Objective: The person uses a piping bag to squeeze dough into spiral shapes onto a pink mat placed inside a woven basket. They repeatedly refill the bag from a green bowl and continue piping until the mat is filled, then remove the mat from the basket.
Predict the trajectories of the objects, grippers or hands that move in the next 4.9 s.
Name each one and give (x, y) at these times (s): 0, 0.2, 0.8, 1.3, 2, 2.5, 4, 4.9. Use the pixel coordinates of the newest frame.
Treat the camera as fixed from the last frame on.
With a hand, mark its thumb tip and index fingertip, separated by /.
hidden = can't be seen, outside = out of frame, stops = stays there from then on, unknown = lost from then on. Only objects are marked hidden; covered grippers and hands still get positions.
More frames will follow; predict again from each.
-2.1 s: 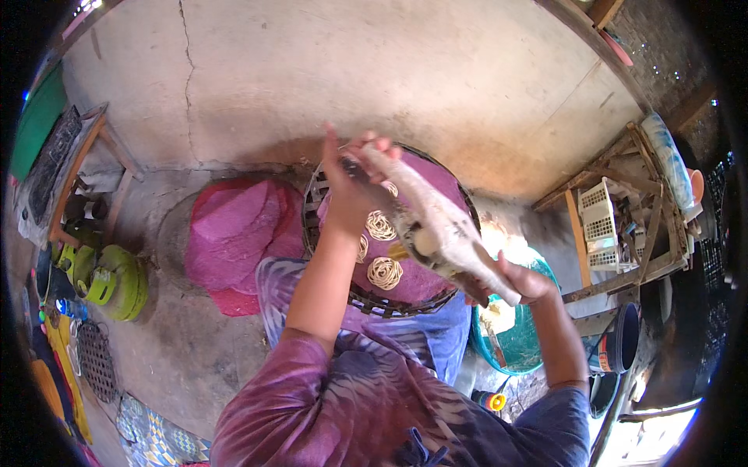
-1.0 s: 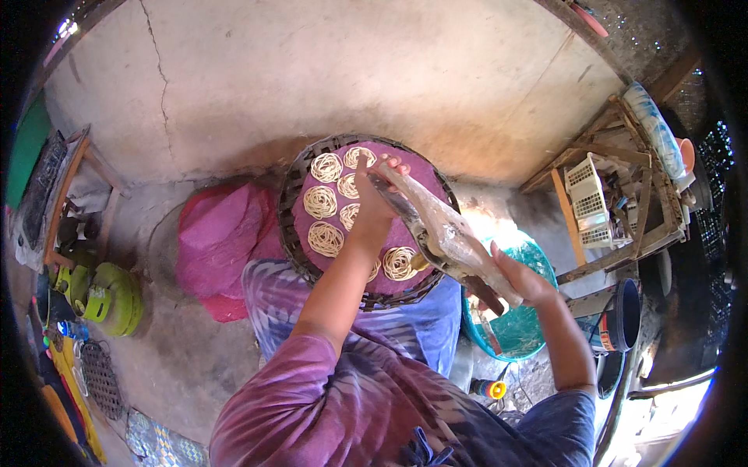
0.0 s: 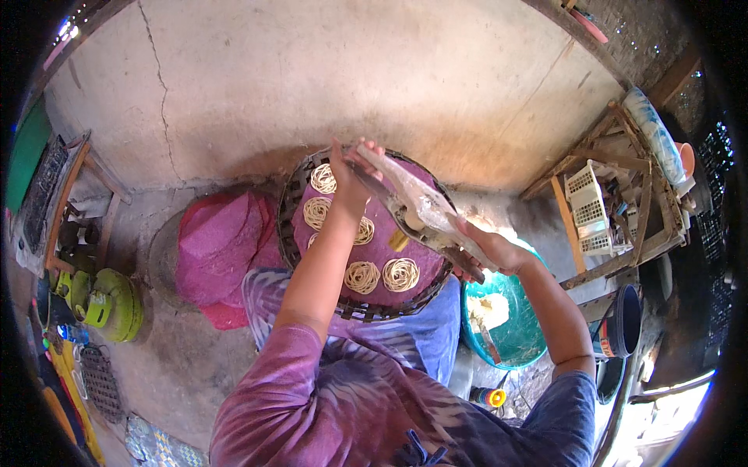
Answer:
pale wooden press plunger with handles: (421, 202) (408, 195) (419, 204) (412, 206) (446, 210) (454, 204) (395, 172) (401, 183)
wooden dough press with brass nozzle: (411, 222) (399, 215) (411, 223) (410, 224) (436, 225) (444, 221) (390, 186) (396, 198)
left hand: (328, 135)/(358, 140) (317, 134)/(343, 137) (337, 143)/(352, 151) (334, 152)/(339, 161) (367, 139)/(391, 150) (374, 134)/(395, 143) (314, 118)/(334, 126) (327, 122)/(334, 136)
right hand: (464, 219)/(449, 251) (446, 213)/(442, 249) (462, 222)/(465, 263) (447, 218)/(415, 231) (479, 220)/(477, 263) (488, 216)/(489, 256) (428, 180)/(431, 205) (467, 169)/(424, 196)

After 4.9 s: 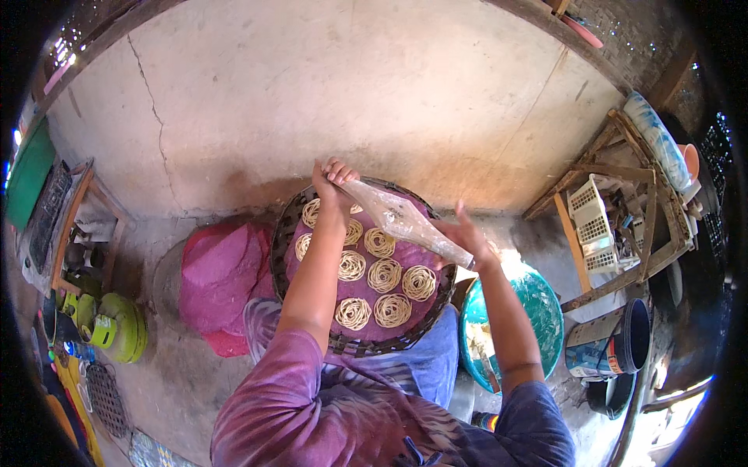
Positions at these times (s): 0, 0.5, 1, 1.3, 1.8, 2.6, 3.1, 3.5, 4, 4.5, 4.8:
pale wooden press plunger with handles: (394, 215) (377, 200) (280, 354) (283, 367) (357, 350) (540, 344) (526, 319) (513, 309) (505, 313) (529, 278) (534, 261)
wooden dough press with brass nozzle: (389, 230) (346, 266) (273, 325) (271, 341) (342, 368) (498, 337) (476, 292) (497, 275) (497, 282) (546, 246) hidden
dough-covered spatula: (490, 372) (490, 372) (490, 372) (490, 372) (490, 372) (490, 372) (490, 372) (485, 354) (497, 336) (529, 339) (605, 317)
left hand: (317, 155)/(324, 170) (276, 153)/(289, 167) (131, 263)/(163, 307) (141, 281)/(176, 328) (351, 370)/(360, 328) (469, 361)/(455, 357) (493, 312)/(496, 292) (510, 298)/(514, 278) (506, 300)/(506, 280) (543, 269)/(550, 239) (536, 260)/(540, 245)
right hand: (459, 200)/(416, 229) (394, 240)/(390, 223) (440, 233)/(446, 226) (435, 286)/(429, 280) (401, 373)/(394, 352) (509, 344)/(523, 303) (576, 334)/(569, 325) (479, 359)/(481, 361) (496, 345)/(496, 344) (532, 356)/(531, 351) (610, 341)/(611, 326)

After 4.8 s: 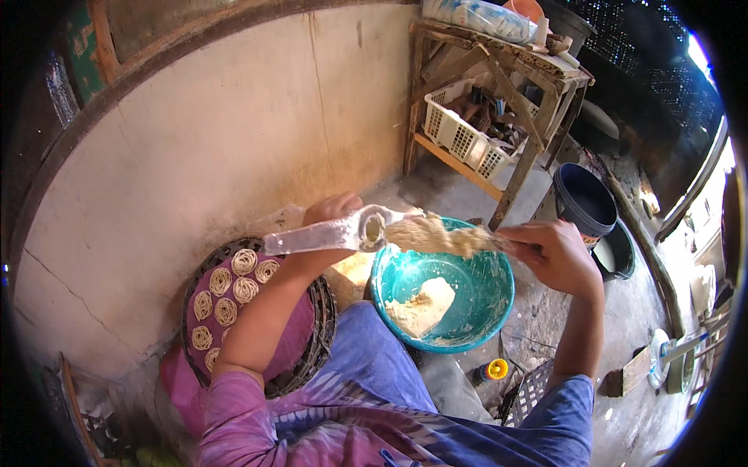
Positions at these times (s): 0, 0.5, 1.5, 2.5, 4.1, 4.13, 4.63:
pale wooden press plunger with handles: (365, 230) (340, 214) (342, 208) (279, 284) (253, 284) (252, 288) (238, 299)
wooden dough press with brass nozzle: hidden hidden hidden (195, 188) (252, 320) (254, 321) (247, 324)
dough-covered spatula: (462, 239) (427, 213) (374, 174) hidden (414, 337) stops
left hand: (368, 228)/(358, 213) (341, 208)/(335, 202) (348, 208)/(340, 194) (209, 218)/(206, 211) (176, 266)/(191, 250) (179, 271)/(191, 258) (170, 289)/(180, 282)
right hand: (511, 249)/(500, 233) (494, 249)/(473, 215) (416, 239)/(403, 198) (382, 305)/(378, 295) (292, 288)/(309, 325) (289, 291)/(310, 326) (264, 304)/(303, 329)

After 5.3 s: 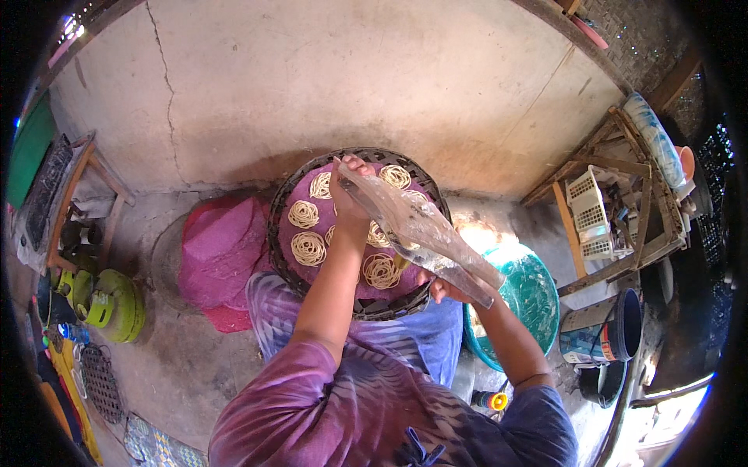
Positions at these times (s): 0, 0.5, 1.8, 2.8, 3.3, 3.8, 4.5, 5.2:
pale wooden press plunger with handles: (411, 218) (383, 200) (444, 198) (432, 195) (449, 225) (448, 237) (408, 211) (243, 358)
wooden dough press with brass nozzle: (407, 245) (379, 226) (438, 218) (423, 216) (439, 246) (441, 254) (404, 230) (223, 338)
left hand: (333, 158)/(342, 163) (284, 151)/(292, 155) (372, 138)/(384, 146) (345, 125)/(373, 138) (358, 156)/(380, 161) (370, 168)/(382, 178) (295, 154)/(311, 169) (114, 323)/(172, 361)
right hand: (466, 237)/(423, 254) (402, 249)/(392, 254) (486, 213)/(478, 244) (488, 214)/(457, 245) (485, 230)/(481, 272) (493, 244)/(477, 276) (430, 265)/(426, 251) (397, 257)/(382, 251)

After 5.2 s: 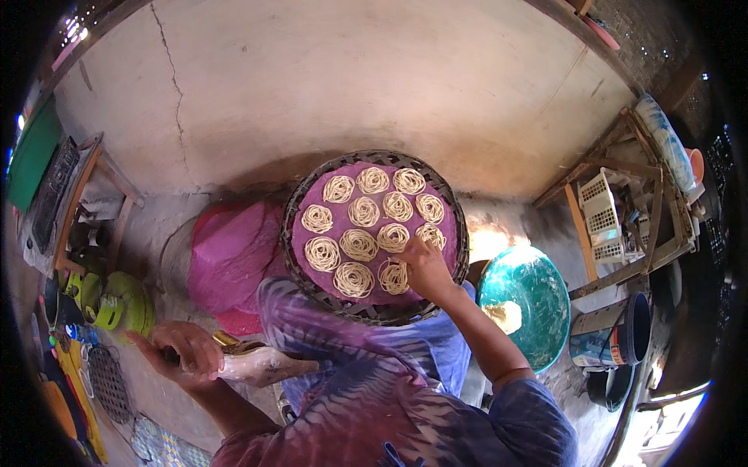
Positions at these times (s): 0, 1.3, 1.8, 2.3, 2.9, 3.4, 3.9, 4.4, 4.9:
pale wooden press plunger with handles: (257, 367) (271, 368) (338, 349) (596, 274) (654, 291) (635, 298) (606, 298) (607, 320) (597, 310)
wooden dough press with brass nozzle: (237, 347) (250, 347) (444, 320) (576, 271) (635, 284) (622, 289) (596, 287) (596, 312) (586, 305)
round pink mesh mat: (230, 243) (230, 243) (230, 243) (230, 243) (229, 251) (220, 241) (203, 192) (365, 215) (370, 223)
left hand: (125, 333)/(185, 370) (129, 329)/(190, 369) (184, 267)/(236, 310) (258, 298)/(248, 286) (243, 276)/(240, 268) (202, 249)/(200, 240) (226, 187)/(238, 158) (420, 243)/(423, 233) (429, 247)/(444, 236)
right hand: (411, 262)/(396, 255) (461, 273)/(449, 262) (396, 376)/(376, 340) (561, 316)/(526, 301) (611, 330)/(596, 280) (603, 331)/(588, 284) (585, 323)/(567, 291) (584, 349)/(571, 315) (578, 339)/(561, 308)

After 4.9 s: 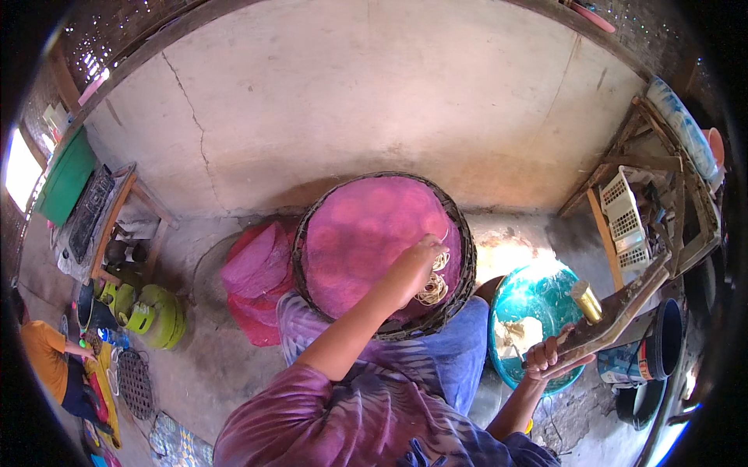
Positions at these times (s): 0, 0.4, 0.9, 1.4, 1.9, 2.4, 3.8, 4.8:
pale wooden press plunger with handles: (611, 325) (605, 317) (419, 268) (323, 233) (334, 246) (363, 239) (373, 324) (537, 268)
wooden dough press with brass nozzle: (600, 319) (590, 311) (398, 286) (323, 254) (333, 266) (356, 259) (351, 315) (429, 245)
left hand: (430, 263)/(445, 252) (451, 284)/(458, 269) (341, 168)/(394, 166) (254, 195)/(267, 213) (254, 196)/(271, 217) (326, 238)/(344, 246) (399, 355)/(408, 330) (454, 251)/(458, 233)
right hand: (591, 357)/(570, 323) (588, 352)/(561, 320) (471, 308)/(430, 322) (347, 245)/(372, 273) (358, 258)/(377, 275) (393, 260)/(394, 271) (413, 289)/(413, 294) (607, 281)/(599, 270)

